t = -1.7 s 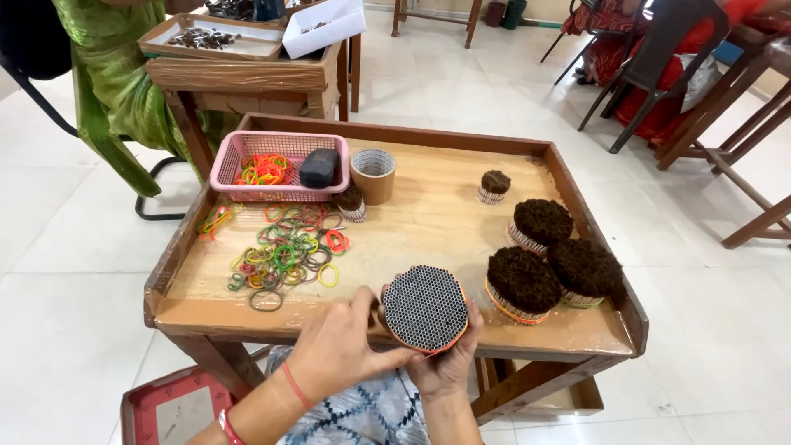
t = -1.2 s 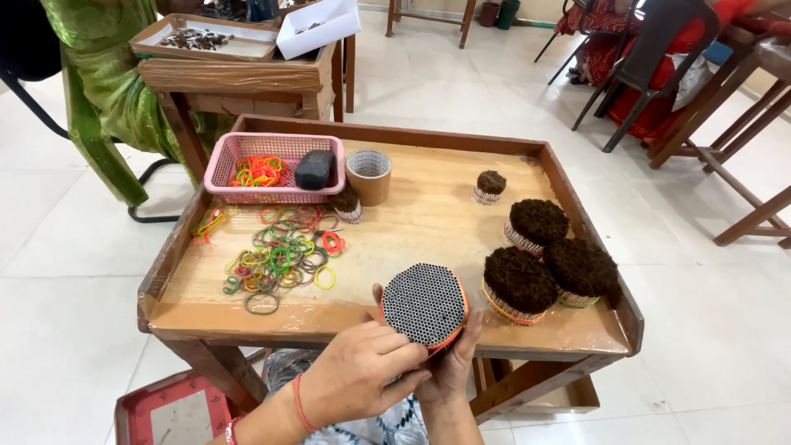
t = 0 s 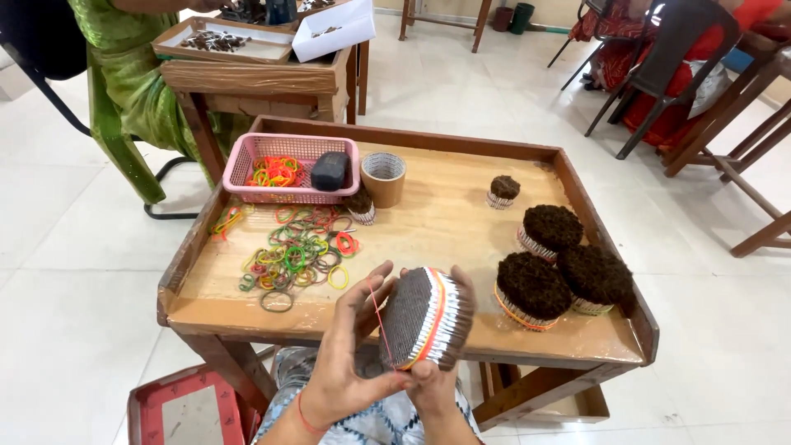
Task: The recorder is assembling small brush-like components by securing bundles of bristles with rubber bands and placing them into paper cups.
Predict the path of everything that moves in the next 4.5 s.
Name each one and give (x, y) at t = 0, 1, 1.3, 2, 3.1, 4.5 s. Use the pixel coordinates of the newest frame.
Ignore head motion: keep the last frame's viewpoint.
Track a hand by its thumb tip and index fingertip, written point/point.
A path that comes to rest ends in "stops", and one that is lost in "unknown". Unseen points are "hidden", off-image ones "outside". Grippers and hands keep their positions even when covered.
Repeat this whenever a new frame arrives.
large bristle bundle with orange band: (424, 318) (416, 352) (422, 268) (412, 266) (368, 246) (419, 315)
thin green rubber band: hidden hidden hidden hidden (299, 226) (409, 323)
left hand: (414, 384)/(376, 275) (361, 296)/(382, 302) (386, 366)/(381, 369) (301, 257)/(296, 249) (291, 225)/(296, 214) (422, 361)/(405, 261)
right hand: (435, 365)/(456, 272) (397, 414)/(408, 307) (402, 305)/(419, 227) (391, 286)/(415, 236) (364, 241)/(370, 207) (447, 311)/(416, 283)

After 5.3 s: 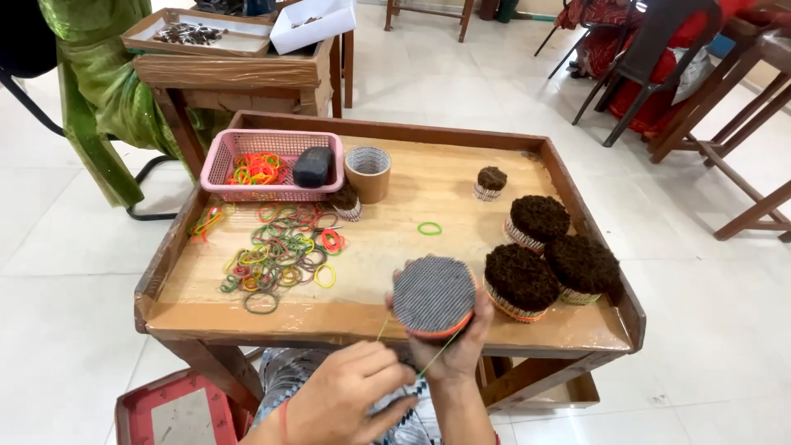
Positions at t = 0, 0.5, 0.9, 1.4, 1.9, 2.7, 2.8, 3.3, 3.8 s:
large bristle bundle with orange band: (434, 298) (425, 322) (388, 317) (369, 352) (407, 273) (409, 259) (407, 266) (473, 222) (500, 209)
thin green rubber band: (414, 365) (311, 342) (356, 321) (358, 334) hidden hidden hidden hidden hidden
left hand: (411, 408)/(404, 388) (256, 323)/(231, 267) (395, 386)/(350, 270) (377, 377)/(364, 286) (339, 314)/(341, 310) (342, 287)/(340, 288) (343, 270)/(341, 271) (343, 253)/(338, 249) (357, 218)/(352, 188)
right hand: (490, 284)/(435, 256) (485, 319)/(401, 270) (405, 375)/(423, 265) (367, 402)/(381, 306) (398, 326)/(411, 236) (393, 298)/(414, 237) (395, 298)/(415, 236) (469, 258)/(457, 201) (475, 191)/(505, 153)

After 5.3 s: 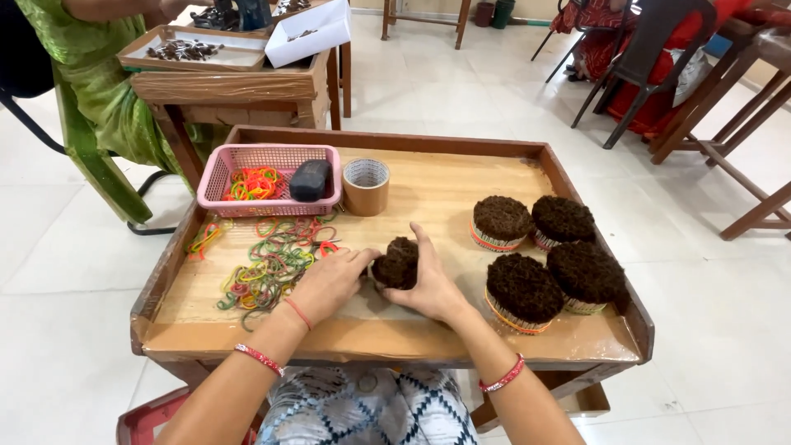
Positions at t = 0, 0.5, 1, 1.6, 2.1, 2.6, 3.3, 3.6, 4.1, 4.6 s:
green rubber band: hidden hidden hidden hidden hidden hidden (331, 240) (380, 294) (396, 247) (385, 289)
left hand: (357, 278)/(374, 255) (378, 288)/(374, 235) (381, 299)/(386, 227) (400, 260)/(386, 213) (383, 305)/(384, 235) (317, 242)/(313, 235) (336, 249)/(332, 233) (354, 285)/(358, 271) (343, 271)/(367, 242) (363, 261)/(374, 247)
right hand: (384, 294)/(419, 222) (388, 295)/(420, 227) (389, 300)/(417, 237) (392, 304)/(416, 246) (394, 306)/(414, 250) (408, 286)/(421, 257) (421, 277)/(427, 258) (406, 303)/(404, 282) (434, 300)/(428, 247) (407, 292)/(408, 257)

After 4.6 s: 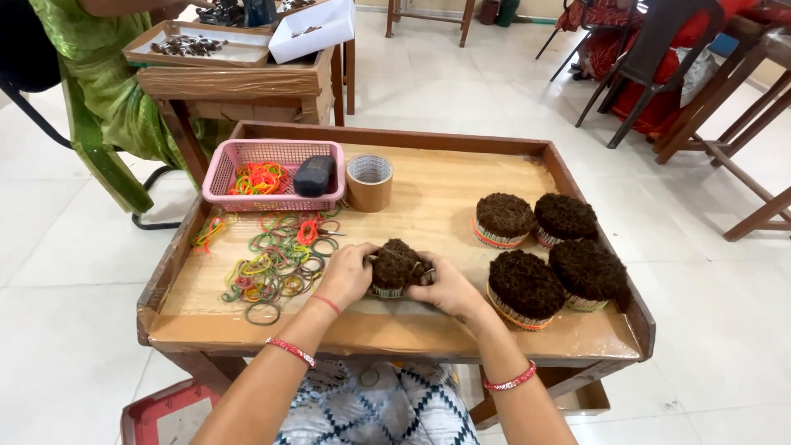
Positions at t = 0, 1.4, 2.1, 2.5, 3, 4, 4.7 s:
small brown bristle bundle: (391, 276) (387, 273) (386, 276) (390, 285) (389, 284) (401, 312) (397, 288)
small brown bristle bundle: (398, 256) (396, 260) (395, 265) (400, 274) (395, 274) (408, 298) (410, 279)
left hand: (367, 262)/(378, 249) (393, 298)/(372, 231) (384, 302)/(376, 232) (366, 300)/(364, 253) (364, 296)/(369, 260) (377, 321)/(395, 290) (373, 304)/(373, 252)
right hand: (411, 294)/(412, 258) (409, 293)/(419, 250) (394, 303)/(396, 250) (396, 311)/(404, 248) (378, 308)/(400, 244) (413, 300)/(394, 285) (391, 315)/(438, 260)

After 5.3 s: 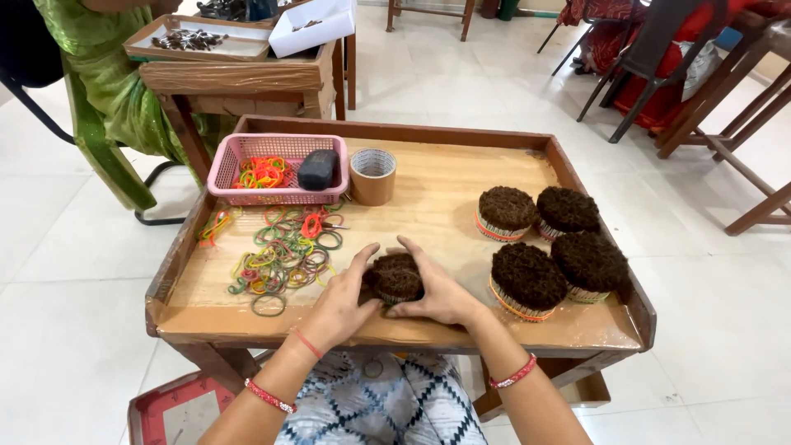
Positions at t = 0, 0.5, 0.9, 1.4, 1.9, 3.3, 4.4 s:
small brown bristle bundle: (393, 281) (410, 281) (407, 282) (414, 282) (400, 274) stops
small brown bristle bundle: (402, 271) (416, 274) (413, 275) (422, 272) (405, 264) stops
green rubber band: hidden hidden hidden (414, 266) hidden (402, 294) (402, 294)
left hand: (377, 302)/(374, 244) (387, 296)/(411, 273) (396, 320)/(423, 292) (378, 336)/(379, 324) (331, 267)/(341, 251) (420, 278)/(411, 213) (348, 277)/(347, 251)
right hand: (390, 315)/(399, 235) (411, 293)/(403, 258) (417, 293)/(402, 275) (436, 273)/(412, 262) (384, 296)/(430, 238) (447, 289)/(455, 262) (454, 289)/(457, 271)

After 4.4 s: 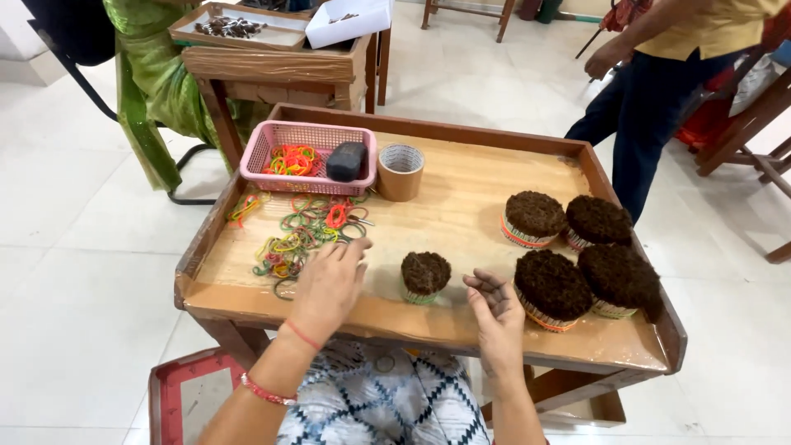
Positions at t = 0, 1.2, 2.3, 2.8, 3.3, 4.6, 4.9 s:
small brown bristle bundle: (423, 278) (423, 278) (414, 265) (419, 260) (419, 260) (422, 263) (435, 235)
small brown bristle bundle: (429, 269) (429, 269) (420, 257) (428, 254) (428, 254) (426, 256) (441, 227)
light green rubber band: hidden (422, 301) (403, 276) (413, 281) hidden hidden hidden
yellow rubber band: hidden hidden hidden (270, 201) (369, 261) hidden hidden
left hand: (368, 271)/(369, 245) (380, 269)/(406, 244) (267, 230)/(268, 220) (283, 201)/(284, 194) (329, 256)/(331, 245) (374, 251)/(378, 242) (369, 256)/(374, 250)
right hand: (473, 291)/(477, 274) (463, 301)/(453, 250) (400, 284)/(420, 239) (418, 262)/(442, 229) (402, 273)/(402, 255) (401, 285)/(427, 226) (409, 242)/(434, 217)

